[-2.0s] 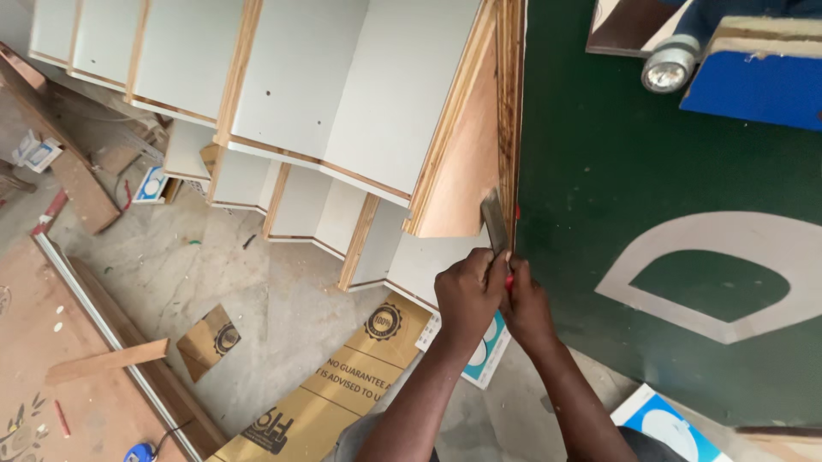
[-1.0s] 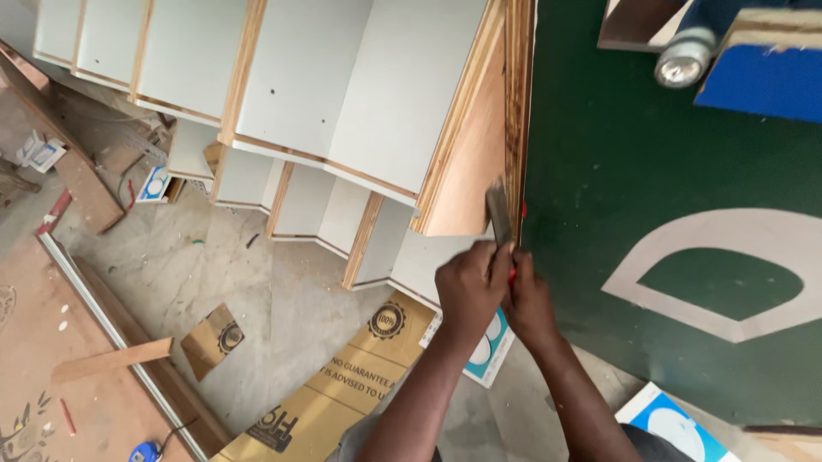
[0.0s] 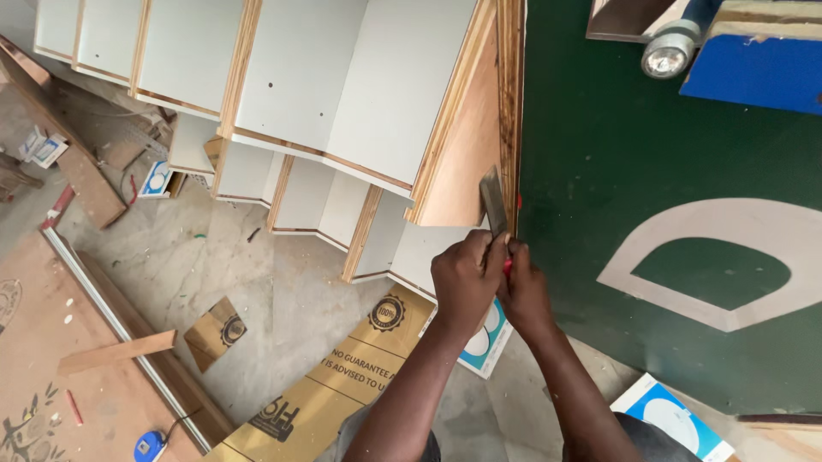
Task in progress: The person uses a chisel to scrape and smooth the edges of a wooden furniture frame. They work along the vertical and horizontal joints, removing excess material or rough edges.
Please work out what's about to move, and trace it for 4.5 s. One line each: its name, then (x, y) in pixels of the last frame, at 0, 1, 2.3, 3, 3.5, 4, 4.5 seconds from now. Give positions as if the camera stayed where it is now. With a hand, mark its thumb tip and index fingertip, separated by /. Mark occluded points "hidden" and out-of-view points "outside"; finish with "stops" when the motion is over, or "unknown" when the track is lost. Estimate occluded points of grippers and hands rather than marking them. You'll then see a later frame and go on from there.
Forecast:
left hand: (503, 241)/(493, 255) (508, 237)/(495, 256) (504, 241)/(493, 256) (498, 242)/(488, 252) (492, 208)/(462, 188) (493, 204)/(474, 197) (489, 210)/(474, 198)

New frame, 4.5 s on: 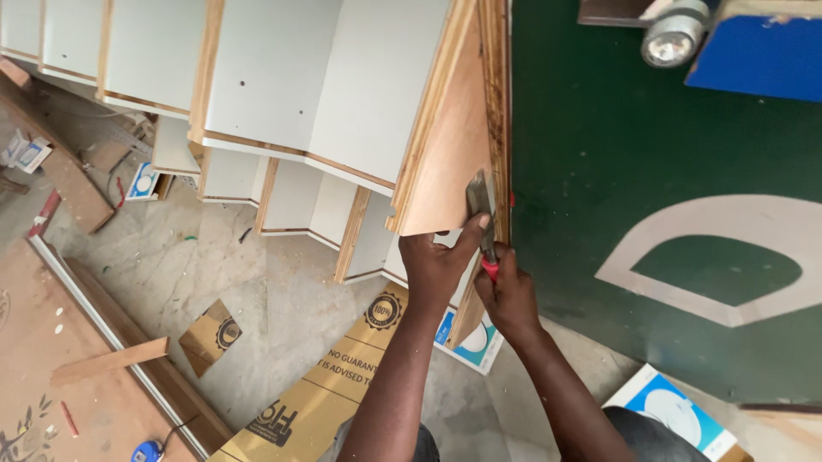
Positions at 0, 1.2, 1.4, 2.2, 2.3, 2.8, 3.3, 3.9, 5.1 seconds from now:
chisel with blue and red handle: (489, 259) (486, 271) (489, 268) (492, 269) (492, 268) (494, 266) (493, 265) (493, 268) (452, 326)
left hand: (482, 219)/(466, 206) (485, 227)/(462, 210) (484, 224)/(459, 209) (480, 223)/(457, 211) (483, 223)/(459, 207) (482, 224)/(459, 212) (484, 226)/(463, 209) (484, 227)/(459, 208) (445, 285)/(470, 263)
right hand: (482, 273)/(490, 252) (476, 282)/(485, 259) (481, 282)/(489, 260) (485, 283)/(494, 259) (484, 280)/(493, 255) (486, 280)/(496, 254) (486, 277)/(495, 253) (485, 280)/(495, 255) (433, 340)/(450, 302)

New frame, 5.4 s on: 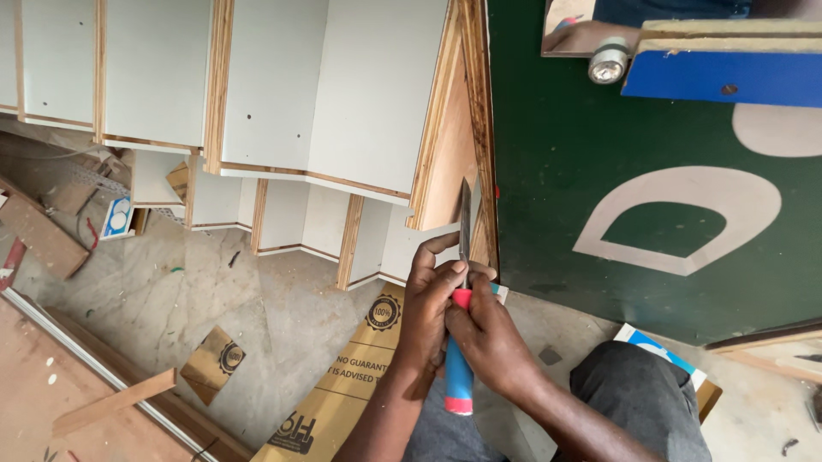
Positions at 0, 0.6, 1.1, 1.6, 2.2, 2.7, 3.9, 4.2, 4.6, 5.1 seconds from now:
chisel with blue and red handle: (462, 294) (453, 292) (457, 293) (450, 290) (446, 292) (450, 295) (455, 298) (455, 297) (453, 290) (456, 290)
left hand: (460, 262)/(464, 235) (454, 262)/(459, 247) (455, 261)/(462, 247) (450, 260)/(455, 247) (449, 264)/(456, 253) (451, 266)/(456, 255) (454, 269)/(459, 258) (457, 268)/(462, 257) stops

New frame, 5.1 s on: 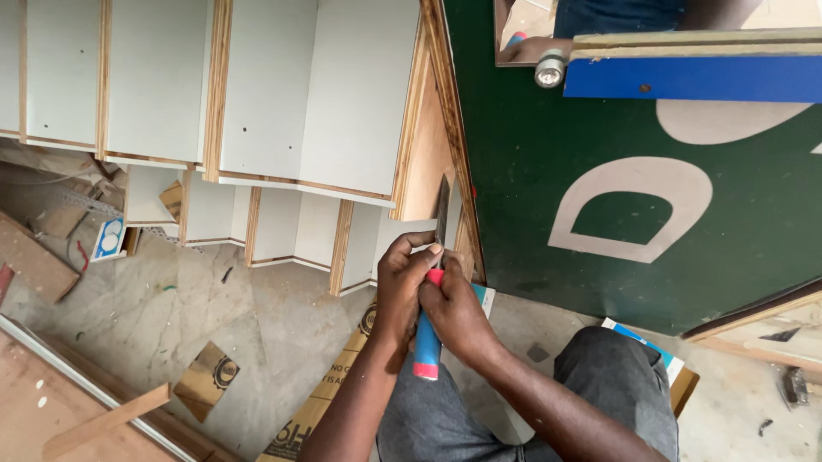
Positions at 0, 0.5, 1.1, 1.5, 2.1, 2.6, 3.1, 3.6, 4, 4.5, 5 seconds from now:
right hand: (427, 284)/(429, 268) (428, 287)/(430, 262) (426, 287)/(429, 258) (430, 297)/(433, 280) (434, 288)/(437, 260) (438, 282)/(441, 252) (438, 284)/(439, 257) (435, 283)/(439, 257) (435, 281)/(438, 268) stops

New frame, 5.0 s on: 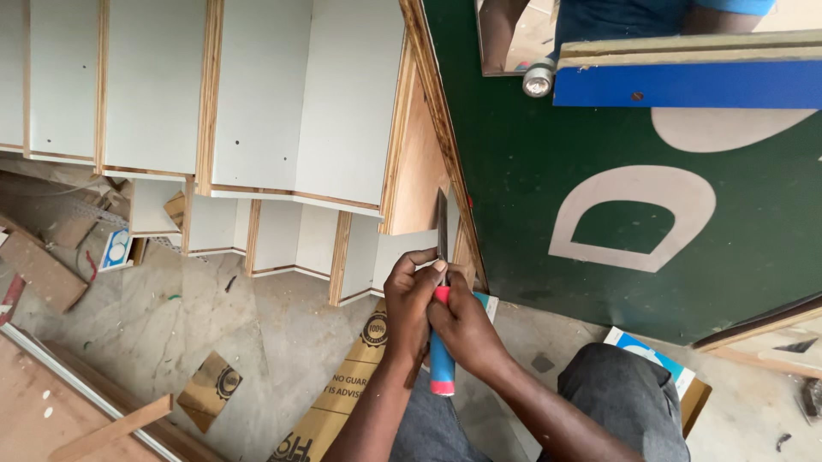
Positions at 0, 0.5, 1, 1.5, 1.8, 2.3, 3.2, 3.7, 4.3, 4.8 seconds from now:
chisel with blue and red handle: (442, 291) (439, 292) (442, 289) (440, 295) (439, 295) (435, 292) (469, 304) (505, 375) (508, 323) (455, 286)
left hand: (440, 264)/(443, 255) (438, 267)/(439, 255) (444, 256)/(440, 245) (444, 263)/(442, 251) (441, 263)/(440, 252) (439, 258)/(439, 251) (445, 269)/(439, 263) (437, 225)/(452, 169) (431, 143)/(391, 91) (433, 147)/(417, 118)
right hand: (436, 304)/(437, 279) (433, 304)/(438, 277) (432, 296)/(436, 271) (433, 307)/(441, 275) (430, 307)/(441, 275) (427, 298)/(436, 267) (459, 316)/(460, 297) (496, 387)/(490, 368) (506, 331)/(497, 304) (455, 299)/(455, 265)

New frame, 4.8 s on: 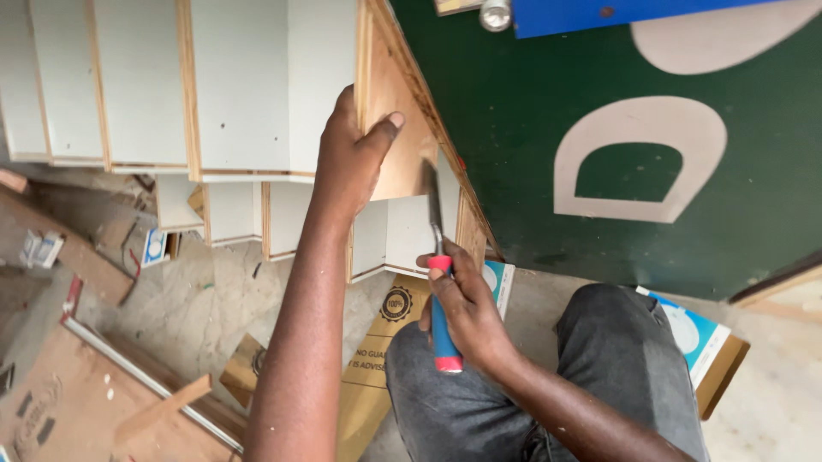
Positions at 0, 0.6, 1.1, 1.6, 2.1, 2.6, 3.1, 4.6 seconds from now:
chisel with blue and red handle: (439, 261) (411, 267) (415, 266) (412, 263) (412, 269) stops
left hand: (397, 116)/(379, 87) (387, 135)/(369, 96) (387, 138)/(361, 97) (388, 138)/(358, 96) (387, 134)/(359, 93) (386, 136)/(357, 93) (386, 137)/(358, 96) (385, 141)/(357, 100)
right hand: (438, 274)/(440, 239) (404, 283)/(421, 230) (407, 282)/(423, 229) (402, 272)/(422, 223) (402, 278)/(420, 222) (406, 280)/(425, 225) stops

